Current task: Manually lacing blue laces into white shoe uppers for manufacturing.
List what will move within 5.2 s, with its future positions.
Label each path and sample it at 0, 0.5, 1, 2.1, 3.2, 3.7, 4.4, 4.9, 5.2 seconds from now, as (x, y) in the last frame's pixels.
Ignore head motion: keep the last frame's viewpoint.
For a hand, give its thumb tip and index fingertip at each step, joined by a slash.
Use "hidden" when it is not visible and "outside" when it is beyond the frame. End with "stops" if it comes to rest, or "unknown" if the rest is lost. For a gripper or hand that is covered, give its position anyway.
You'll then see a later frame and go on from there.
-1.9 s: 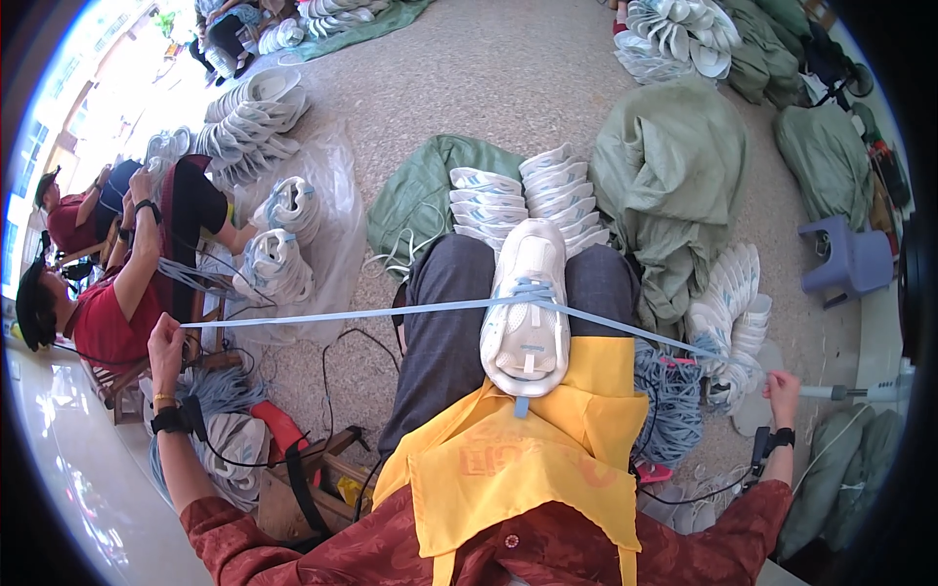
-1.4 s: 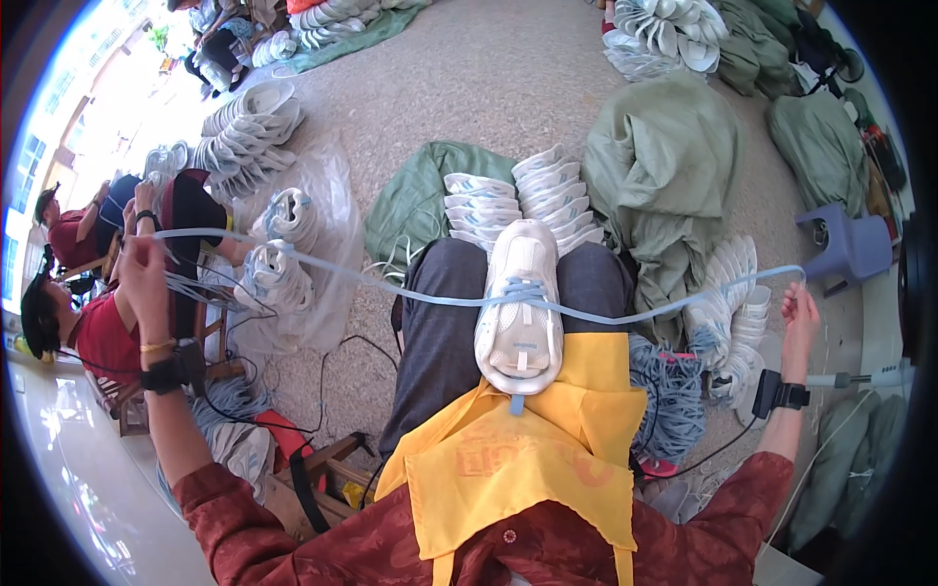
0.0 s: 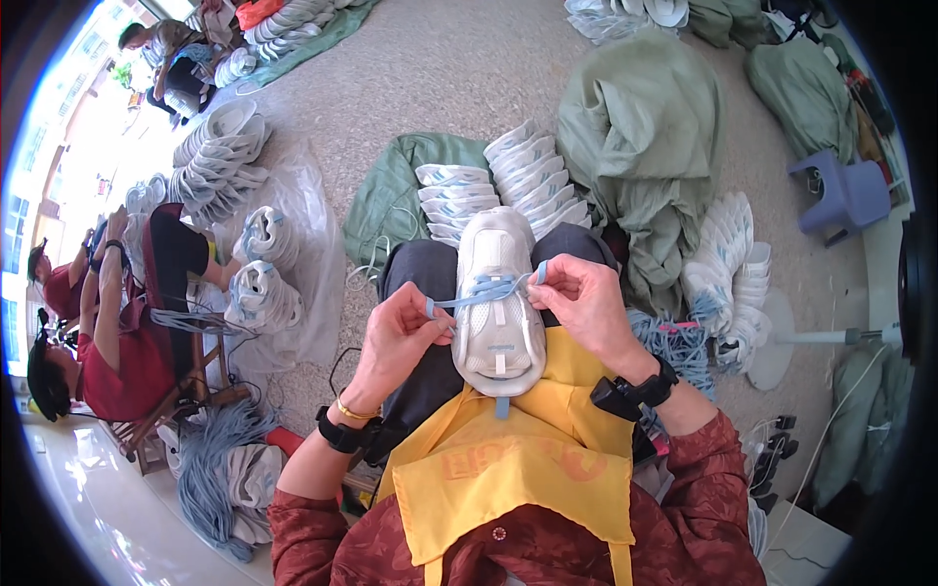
white shoe upper: (498, 302) (507, 304) (518, 301) (515, 297) (515, 287) (508, 298) (502, 303) stops
blue shoelace: (494, 289) (494, 288) (498, 288) (498, 287) (411, 288) (515, 306) (496, 297) stops
left hand: (444, 319)/(432, 315) (454, 290)/(433, 295) (462, 293)/(441, 295) (472, 295)/(453, 290) (471, 310)/(466, 298) (524, 315)/(532, 296) (260, 330)/(267, 349) (460, 280)/(446, 269) (461, 291)/(459, 303)
right hand: (533, 288)/(531, 282) (530, 290)/(548, 282) (537, 291)/(540, 286) (541, 309)/(535, 300) (486, 300)/(493, 296) (529, 296)/(547, 292) (750, 294)/(752, 306) (582, 311)/(583, 300) (585, 308)/(591, 306)

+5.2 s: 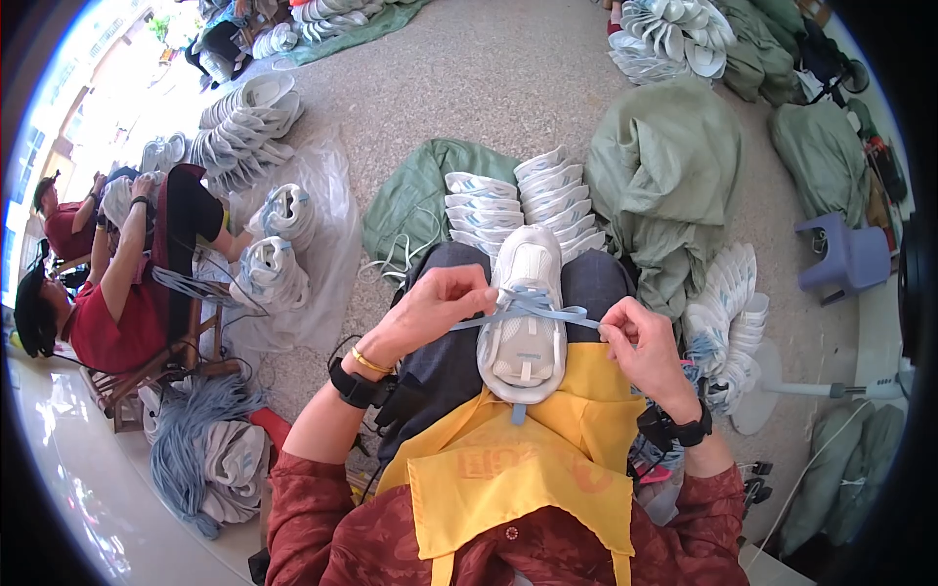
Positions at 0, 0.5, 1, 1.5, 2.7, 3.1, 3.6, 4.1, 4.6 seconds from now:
left hand: (496, 297)/(490, 308) (506, 316)/(501, 302) (505, 328)/(492, 319) (505, 338)/(495, 333) (429, 372)/(416, 370) (415, 363)/(400, 353) (414, 333)/(401, 326) (387, 320)/(379, 317) (266, 320)/(259, 321)
right hand: (604, 329)/(609, 329) (644, 373)/(648, 374) (618, 333)/(615, 329) (562, 319)/(568, 323) (558, 325)/(559, 308) (579, 343)/(577, 329) (589, 336)/(588, 323) (647, 337)/(646, 329) (717, 349)/(715, 342)

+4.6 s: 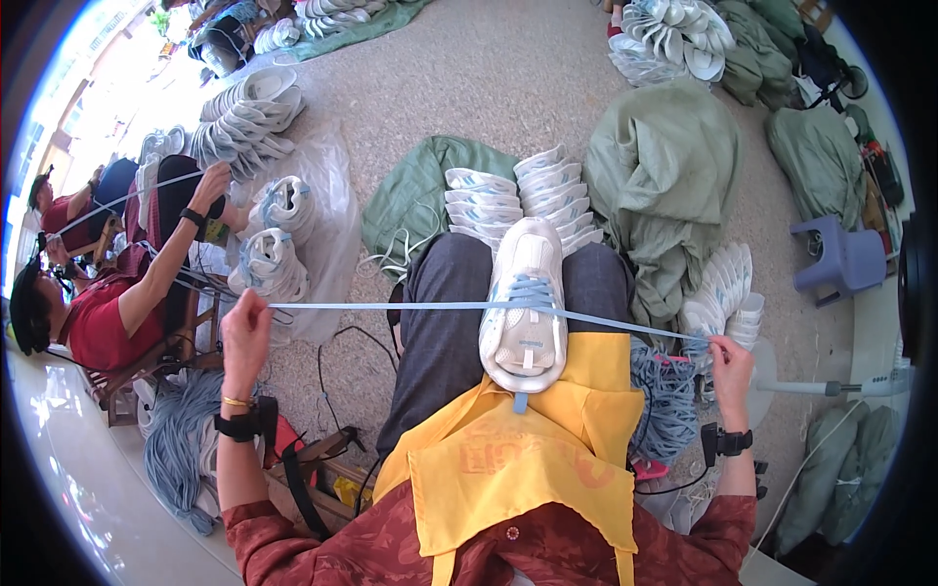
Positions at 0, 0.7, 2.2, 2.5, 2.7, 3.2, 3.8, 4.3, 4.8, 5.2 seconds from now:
left hand: (266, 309)/(259, 310) (202, 312)/(194, 317) (474, 318)/(466, 318) (476, 311)/(471, 310) (477, 308)/(468, 308) (490, 297)/(479, 299) (496, 301)/(484, 300) (500, 300)/(484, 299) (499, 299)/(492, 297) (505, 317)/(491, 301)
right hand: (715, 344)/(713, 338) (749, 355)/(746, 352) (565, 306)/(564, 299) (565, 301)/(565, 296) (562, 309)/(564, 302) (569, 306)/(570, 300) (568, 310)/(576, 301) (565, 320)/(566, 302) (562, 317)/(561, 310) (530, 317)/(534, 311)

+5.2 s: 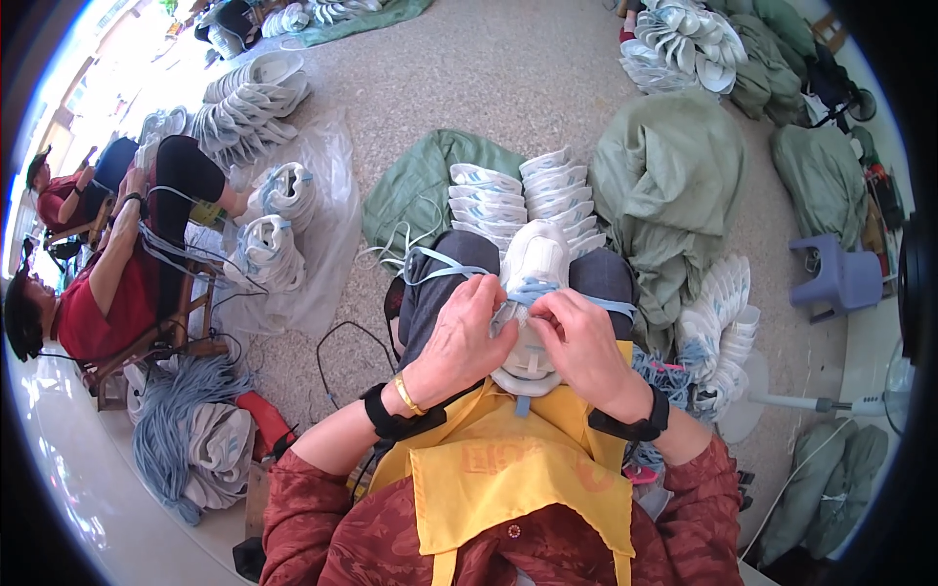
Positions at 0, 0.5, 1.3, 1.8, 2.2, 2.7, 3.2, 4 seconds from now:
blue shoelace: (529, 294) (521, 289) (554, 315) (532, 304) stops
left hand: (510, 318)/(497, 302) (501, 313)/(501, 301) (552, 325)/(556, 315) (397, 296)/(388, 305) (411, 308)/(402, 292) (506, 309)/(496, 304) (509, 321)/(505, 304) (505, 327)/(493, 322)
right hand: (536, 320)/(540, 314) (515, 312)/(519, 309) (581, 309)/(588, 312) (681, 338)/(680, 346) (665, 337)/(662, 330) (578, 331)/(582, 328) (625, 350)/(626, 352) (598, 332)/(602, 326)

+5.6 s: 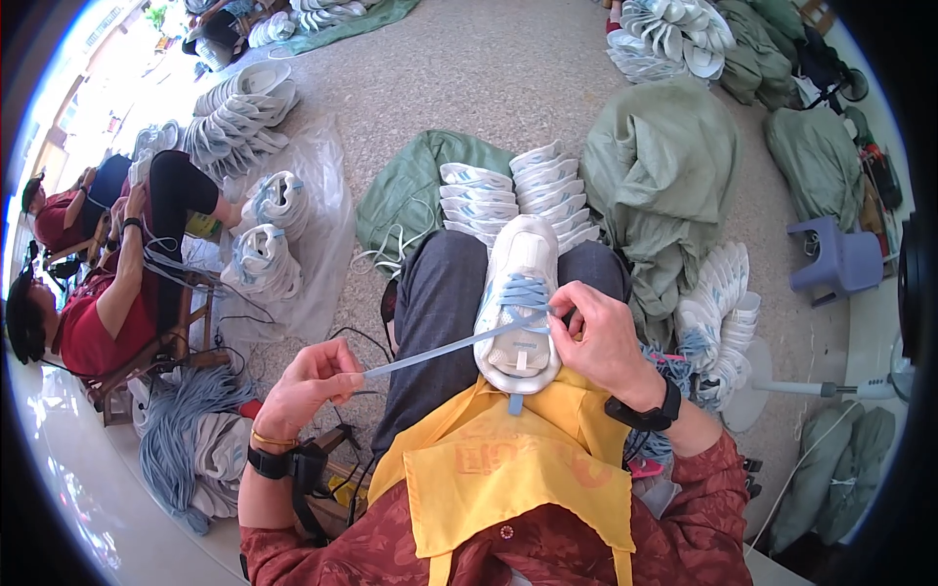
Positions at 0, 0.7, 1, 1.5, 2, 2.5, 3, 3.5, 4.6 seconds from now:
blue shoelace: (522, 300) (523, 300) (522, 301) (522, 302) (522, 296) (567, 340) (522, 298) (518, 299) (525, 290)
left hand: (362, 378)/(349, 378) (444, 353)/(430, 352) (426, 346)/(411, 345) (415, 333)/(401, 326) (442, 187)/(430, 180) (566, 326)/(560, 313) (448, 263)/(436, 259) (404, 254)/(389, 256) (504, 319)/(500, 313)
right hand: (556, 317)/(559, 306) (547, 306)/(552, 300) (554, 325)/(561, 309) (546, 341)/(557, 336) (565, 353)/(567, 346) (588, 351)/(588, 345) (650, 352)/(643, 349) (576, 354)/(574, 352) (543, 365)/(536, 357)

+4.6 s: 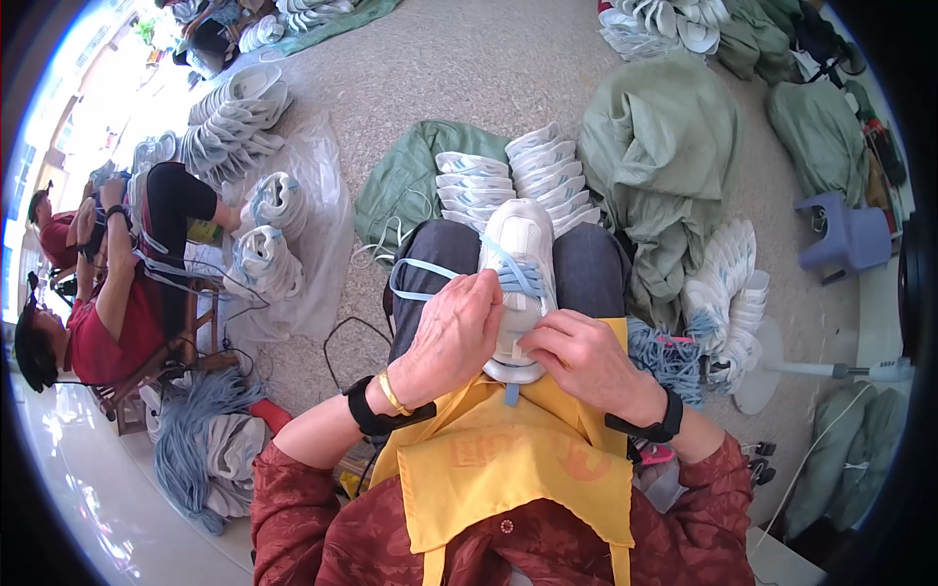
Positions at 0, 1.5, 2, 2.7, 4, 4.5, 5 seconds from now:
blue shoelace: (517, 277) (505, 265) (518, 289) (518, 288) (541, 300) (507, 277) (525, 285)
left hand: (497, 307)/(492, 301) (512, 303)/(527, 284) (466, 304)/(472, 291) (416, 246)/(420, 237) (509, 295)/(519, 286) (485, 280)/(490, 268) (516, 303)/(514, 288)
right hand: (540, 353)/(531, 346) (540, 303)/(537, 293) (591, 305)/(595, 307) (667, 264)/(664, 270) (589, 290)/(585, 282) (514, 289)/(507, 281) (534, 315)/(535, 312)

